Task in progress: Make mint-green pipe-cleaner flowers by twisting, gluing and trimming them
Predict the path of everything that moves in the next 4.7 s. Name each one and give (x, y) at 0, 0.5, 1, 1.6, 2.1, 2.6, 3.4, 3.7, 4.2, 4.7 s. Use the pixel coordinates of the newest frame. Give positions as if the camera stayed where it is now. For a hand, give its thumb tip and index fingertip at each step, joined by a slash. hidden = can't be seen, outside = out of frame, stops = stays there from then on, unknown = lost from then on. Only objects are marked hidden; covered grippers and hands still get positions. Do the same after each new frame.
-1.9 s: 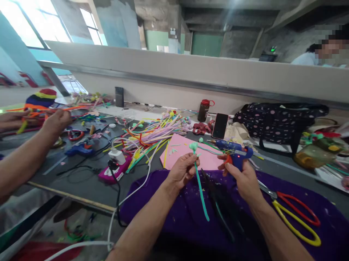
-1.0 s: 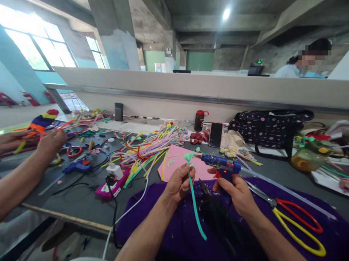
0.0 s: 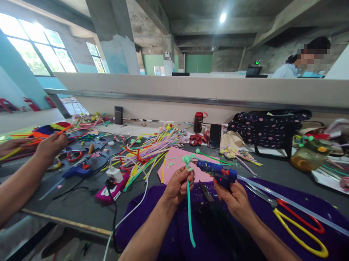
mint-green pipe-cleaner flower with long stem: (189, 197) (188, 197) (187, 198) (191, 198) (193, 203) (193, 209) (185, 209) (183, 209) stops
blue hot glue gun with red trigger: (220, 173) (218, 174) (220, 173) (214, 174) (211, 173) (207, 172) stops
small mint-green pipe-cleaner petal: (190, 170) (190, 170) (190, 170) (196, 172) (203, 178) (207, 180) (212, 183) stops
left hand: (190, 171)/(190, 178) (189, 171)/(190, 178) (189, 171)/(189, 179) (196, 173)/(195, 179) (201, 177)/(201, 184) (202, 178)/(206, 182) (206, 190)/(208, 197) stops
right hand: (218, 187)/(213, 187) (217, 188)/(219, 199) (219, 186)/(216, 189) (217, 176)/(219, 176) (207, 179)/(204, 178) (217, 170)/(216, 170) (216, 182)/(215, 184) (216, 183)/(215, 186) (216, 183)/(217, 187) (216, 184)/(217, 188)

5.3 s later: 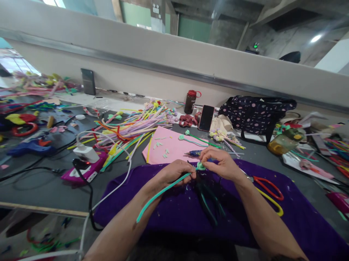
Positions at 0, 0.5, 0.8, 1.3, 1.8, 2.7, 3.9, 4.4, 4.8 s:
mint-green pipe-cleaner flower with long stem: (166, 188) (166, 187) (166, 187) (188, 184) (190, 182) (188, 165) (189, 172) stops
left hand: (194, 172)/(195, 178) (193, 169)/(194, 176) (194, 169)/(194, 177) (196, 161)/(197, 167) (198, 162)/(196, 171) (191, 160)/(193, 162) (195, 163)/(192, 168) (197, 164)/(194, 171) (198, 165)/(195, 172)
right hand: (204, 164)/(204, 167) (206, 163)/(203, 165) (205, 162)/(202, 164) (210, 151)/(207, 148) (203, 159)/(203, 158) (189, 171)/(188, 176) (204, 158)/(201, 154) (203, 158)/(202, 158) (203, 158)/(202, 159)

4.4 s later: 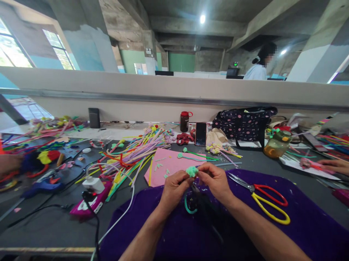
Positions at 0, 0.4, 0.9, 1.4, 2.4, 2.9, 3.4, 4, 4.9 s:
mint-green pipe-cleaner flower with long stem: (188, 190) (188, 190) (185, 192) (185, 191) (168, 186) (154, 176) (159, 176) (177, 187) (180, 187)
small mint-green pipe-cleaner petal: hidden hidden hidden hidden hidden (160, 174) (168, 171) (180, 168) (183, 168)
left hand: (194, 180)/(192, 187) (194, 181)/(193, 187) (187, 174)/(188, 180) (188, 175)/(190, 179) (170, 168)/(175, 172) (159, 158)/(162, 162) (161, 159)/(165, 162) (180, 167)/(180, 175) (181, 167)/(181, 175)
right hand: (198, 174)/(198, 173) (198, 173)/(198, 174) (196, 176)/(195, 177) (184, 193)/(189, 200) (189, 188)/(189, 191) (177, 170)/(176, 173) (170, 169)/(171, 170) (184, 169)/(185, 168) (187, 167)/(186, 168)

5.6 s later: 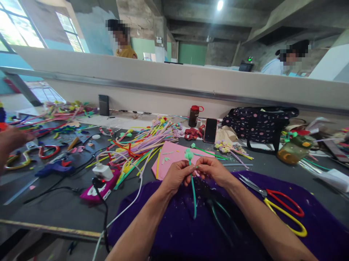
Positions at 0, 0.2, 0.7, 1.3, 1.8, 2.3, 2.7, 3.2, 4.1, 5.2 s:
mint-green pipe-cleaner flower with long stem: (193, 183) (193, 183) (193, 184) (194, 187) (193, 184) (192, 183) (190, 187) (188, 193) stops
blue hot glue gun with red trigger: (210, 168) (210, 168) (210, 168) (210, 168) (210, 168) (210, 168) (210, 168) (211, 168) (228, 162) (218, 168)
left hand: (196, 167)/(193, 172) (196, 167)/(194, 172) (196, 168)/(194, 172) (198, 170)/(195, 174) (195, 165)/(194, 172) (195, 165)/(194, 173) (193, 164)/(191, 170) (193, 167)/(192, 172) (188, 167)/(189, 172) (190, 168)/(189, 173)
right hand: (197, 168)/(198, 169) (199, 168)/(201, 169) (200, 168)/(199, 171) (202, 169)/(200, 173) (199, 167)/(198, 168) (199, 169)/(199, 169) (211, 158)/(209, 159) (217, 175)/(219, 175) (220, 175)/(218, 175) (218, 180)/(214, 180)

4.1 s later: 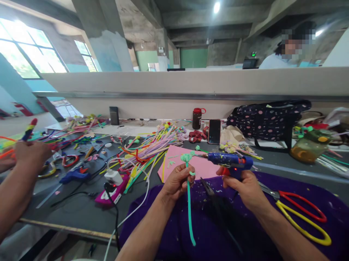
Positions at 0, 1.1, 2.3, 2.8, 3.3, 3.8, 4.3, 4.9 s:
mint-green pipe-cleaner flower with long stem: (189, 197) (190, 195) (189, 196) (189, 195) (194, 196) (200, 203) (199, 206) (195, 206)
blue hot glue gun with red trigger: (232, 162) (222, 169) (221, 170) (222, 171) (214, 167) (206, 168) stops
small mint-green pipe-cleaner petal: (192, 174) (194, 176) (193, 175) (193, 174) (200, 172) (208, 180) (207, 180) hidden
left hand: (190, 169)/(191, 175) (191, 171)/(192, 176) (191, 170)/(191, 176) (190, 169)/(191, 174) (197, 170)/(196, 175) (205, 175)/(205, 185) (206, 175)/(204, 185) (207, 179)/(211, 186)
right hand: (223, 177)/(221, 177) (221, 182)/(217, 182) (221, 183)/(219, 188) (222, 182)/(219, 184) (217, 171)/(219, 172) (215, 178)/(213, 175) (213, 184)/(210, 184) (218, 168)/(216, 170)

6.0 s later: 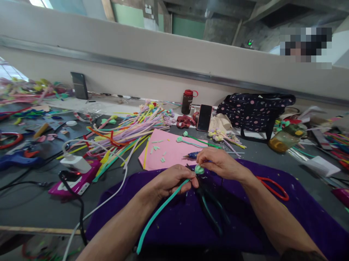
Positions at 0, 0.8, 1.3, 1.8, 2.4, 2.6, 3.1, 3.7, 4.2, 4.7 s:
mint-green pipe-cleaner flower with long stem: (166, 202) (166, 204) (166, 203) (189, 178) (198, 173) (197, 174) (192, 177) (171, 181) (171, 183) (176, 179)
blue hot glue gun with red trigger: (193, 156) (193, 156) (193, 156) (193, 156) (193, 156) (193, 156) (193, 156) (193, 156) (200, 158) (214, 148)
left hand: (195, 175)/(197, 187) (193, 174)/(196, 186) (194, 172)/(196, 184) (187, 157)/(192, 161) (193, 166)/(192, 158) (189, 162)/(188, 158) (187, 158)/(184, 161) (179, 151)/(180, 154) (178, 153)/(176, 156) (175, 150)/(175, 152)
right hand: (202, 165)/(201, 168) (203, 165)/(201, 168) (205, 160)/(199, 163) (195, 164)/(196, 173) (194, 163)/(193, 167) (194, 164)/(192, 167) (190, 169)/(187, 175) (213, 155)/(211, 157) (205, 163)/(210, 165) (216, 155)/(213, 154)

